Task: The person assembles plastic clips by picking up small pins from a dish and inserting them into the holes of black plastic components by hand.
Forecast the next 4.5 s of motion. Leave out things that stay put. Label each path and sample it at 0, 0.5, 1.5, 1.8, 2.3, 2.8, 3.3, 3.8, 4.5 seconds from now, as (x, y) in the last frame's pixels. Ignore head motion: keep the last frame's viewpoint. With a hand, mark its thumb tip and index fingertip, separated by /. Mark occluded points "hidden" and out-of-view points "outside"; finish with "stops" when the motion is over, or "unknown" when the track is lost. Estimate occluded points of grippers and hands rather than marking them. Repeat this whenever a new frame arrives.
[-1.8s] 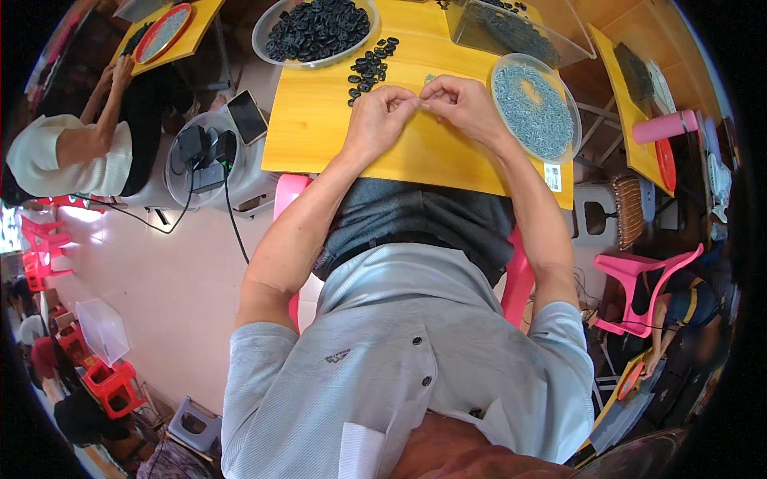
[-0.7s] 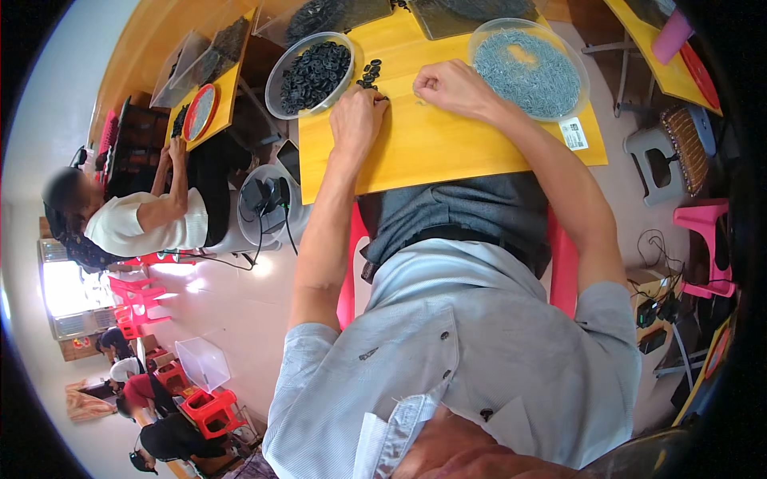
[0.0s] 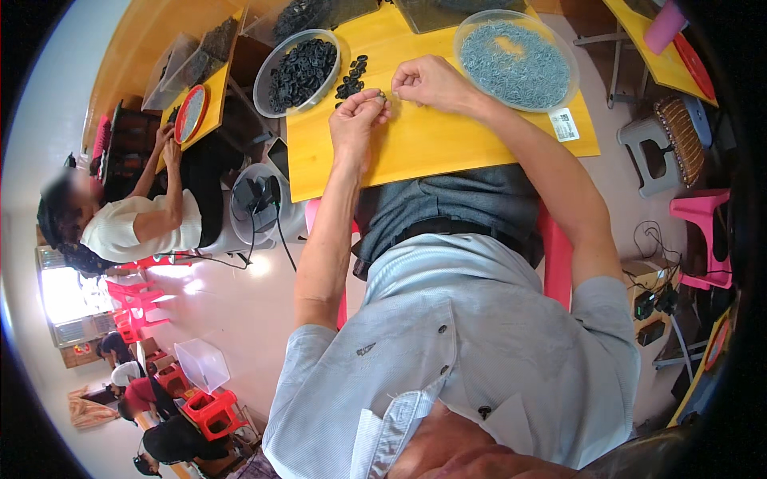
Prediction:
black oval plastic clip half: (382, 95) (384, 102) (390, 101) (389, 98) (346, 91) (314, 100) (339, 95) (349, 93) (386, 98)
black oval plastic clip half: hidden hidden hidden hidden hidden (351, 121) (391, 115) (401, 120) (399, 84)
left hand: (380, 98)/(380, 93) (384, 108)/(382, 98) (390, 106)/(389, 98) (389, 103)/(388, 95) (350, 95)/(345, 88) (317, 102)/(310, 98) (342, 97)/(336, 92) (350, 97)/(345, 91) (381, 101)/(381, 97)
right hand: (398, 91)/(399, 90) (397, 98)/(399, 97) (397, 95)/(401, 99) (398, 95)/(398, 94) (400, 82)/(401, 83) (354, 120)/(351, 114) (395, 113)/(392, 109) (407, 111)/(407, 104) (403, 82)/(398, 76)

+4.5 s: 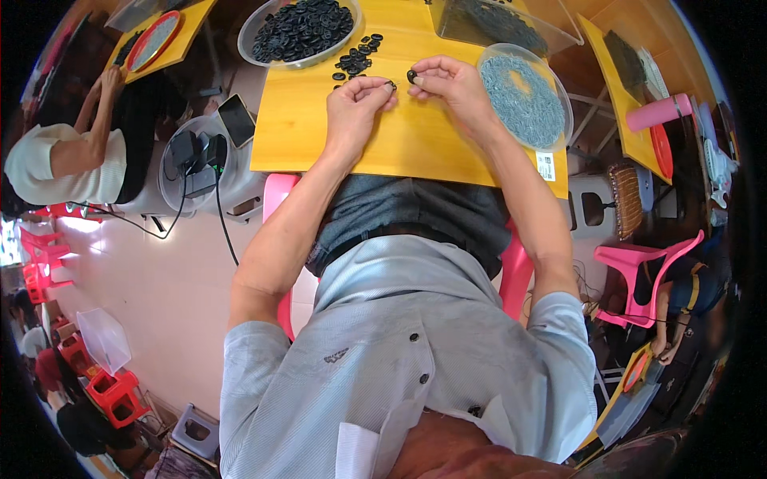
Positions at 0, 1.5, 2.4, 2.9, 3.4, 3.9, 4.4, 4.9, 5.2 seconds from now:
black oval plastic clip half: (392, 85) (396, 90) (396, 92) (404, 110) (398, 109) (404, 112) hidden hidden hidden
black oval plastic clip half: (412, 77) (401, 85) (401, 89) (406, 107) (399, 106) (407, 109) hidden hidden hidden
left hand: (386, 86)/(387, 82) (390, 90)/(389, 84) (397, 96)/(393, 87) (409, 121)/(406, 99) (406, 118)/(396, 103) (411, 117)/(401, 106) (411, 111)/(396, 115) unknown
right hand: (419, 76)/(414, 69) (407, 90)/(402, 82) (408, 92)/(402, 86) (413, 105)/(410, 95) (407, 104)/(403, 95) (411, 107)/(409, 99) (406, 13)/(402, 4) (527, 409)/(541, 426) (534, 442)/outside

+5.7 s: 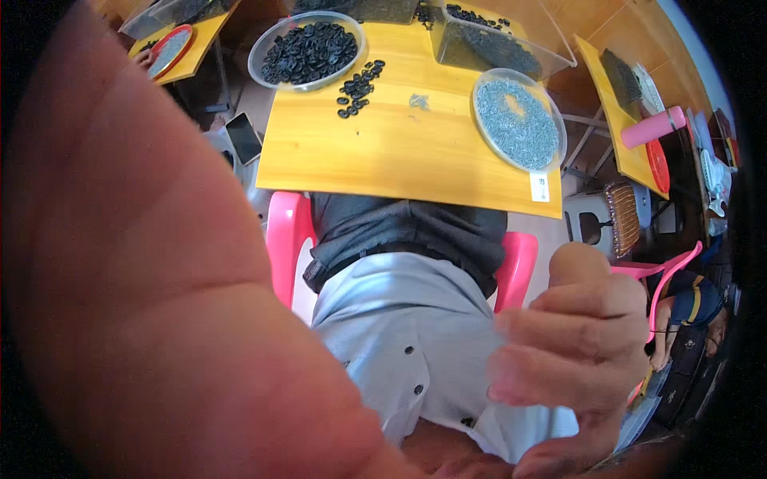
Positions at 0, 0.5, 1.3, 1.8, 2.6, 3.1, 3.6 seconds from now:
right hand: (517, 434)/(499, 395) (539, 449)/outside (515, 467)/outside (537, 436)/outside (598, 444)/(617, 441) (620, 409)/(617, 403) (494, 117)/(490, 101)

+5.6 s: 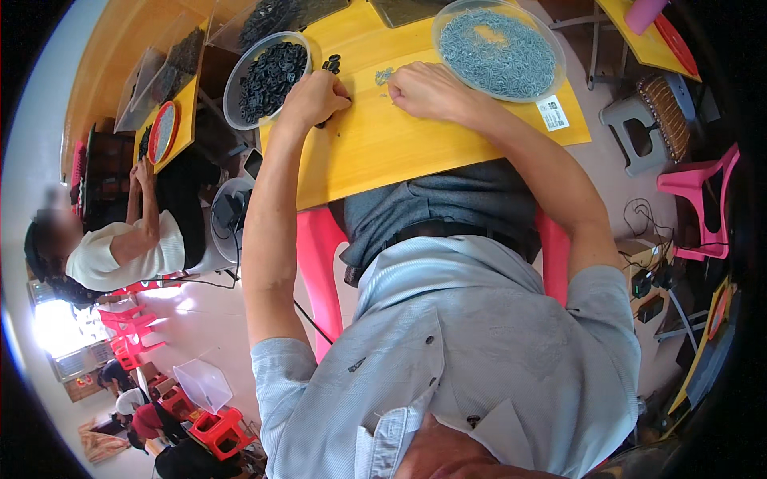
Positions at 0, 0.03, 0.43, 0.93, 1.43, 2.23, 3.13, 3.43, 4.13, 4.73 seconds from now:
black oval plastic clip half: hidden hidden (365, 93) (372, 105) stops
left hand: (344, 102)/(341, 97) (344, 103)/(342, 98) (367, 101)/(362, 93) (369, 110)/(371, 102) (373, 111)/(373, 103) (377, 110)/(375, 103) (374, 106)/(374, 101) stops
right hand: (405, 93)/(408, 94) (405, 93)/(408, 94) (403, 96)/(408, 96) (401, 96)/(403, 95) (393, 100)/(395, 97) (387, 103)/(390, 102) (385, 99)/(387, 96) stops

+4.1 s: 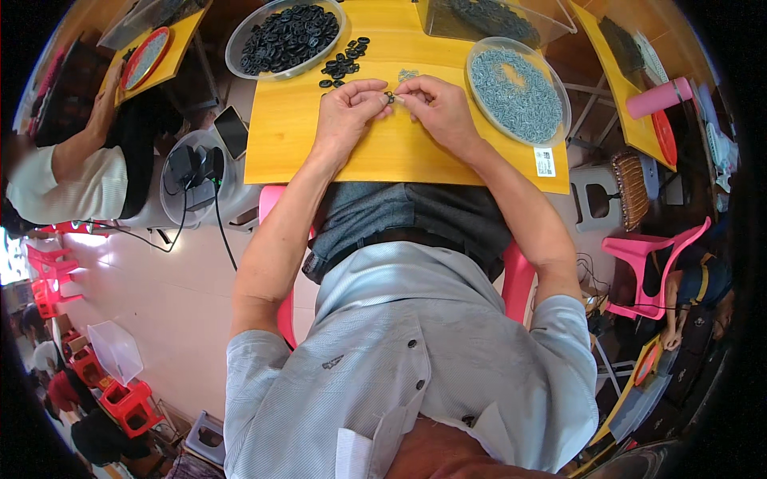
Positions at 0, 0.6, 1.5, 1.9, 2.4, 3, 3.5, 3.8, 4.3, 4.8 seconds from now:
black oval plastic clip half: (389, 97) (390, 98) (313, 63) (366, 80) (380, 91) (380, 93) (383, 92) stops
left hand: (383, 95)/(387, 87) (385, 98)/(387, 92) (312, 65)/(308, 58) (360, 80)/(361, 72) (374, 91)/(375, 84) (375, 93)/(375, 85) (376, 94)/(378, 87) stops
right hand: (402, 98)/(401, 94) (400, 98)/(399, 98) (347, 83)/(352, 78) (381, 93)/(383, 89) (400, 93)/(392, 84) stops

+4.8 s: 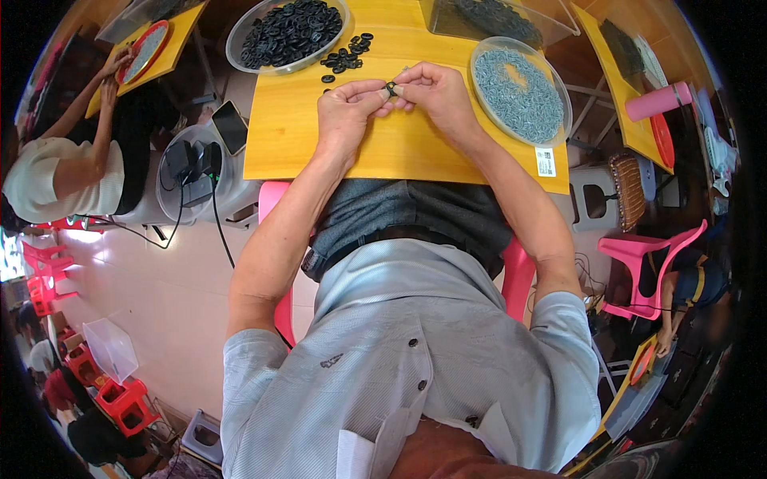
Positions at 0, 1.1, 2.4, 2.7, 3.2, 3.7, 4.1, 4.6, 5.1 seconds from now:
black oval plastic clip half: (389, 90) (388, 108) hidden hidden hidden hidden hidden hidden hidden
black oval plastic clip half: (393, 87) (392, 108) hidden hidden hidden hidden hidden hidden hidden
black oval plastic clip half: hidden (340, 93) (340, 93) (340, 93) (340, 94) (364, 93) (369, 94) stops
left hand: (384, 92)/(382, 86) (403, 117)/(386, 103) (409, 127)/(393, 122) (348, 83)/(338, 80) (340, 97)/(339, 86) (361, 98)/(364, 89) (352, 98)/(357, 84) (351, 91)/(358, 79) (373, 104)/(371, 95)
right hand: (400, 87)/(395, 83) (397, 103)/(401, 96) (362, 75)/(362, 65) (496, 399)/(516, 420) outside (553, 449)/(556, 464) (436, 76)/(433, 76) (422, 77)/(419, 75) (422, 84)/(425, 86)

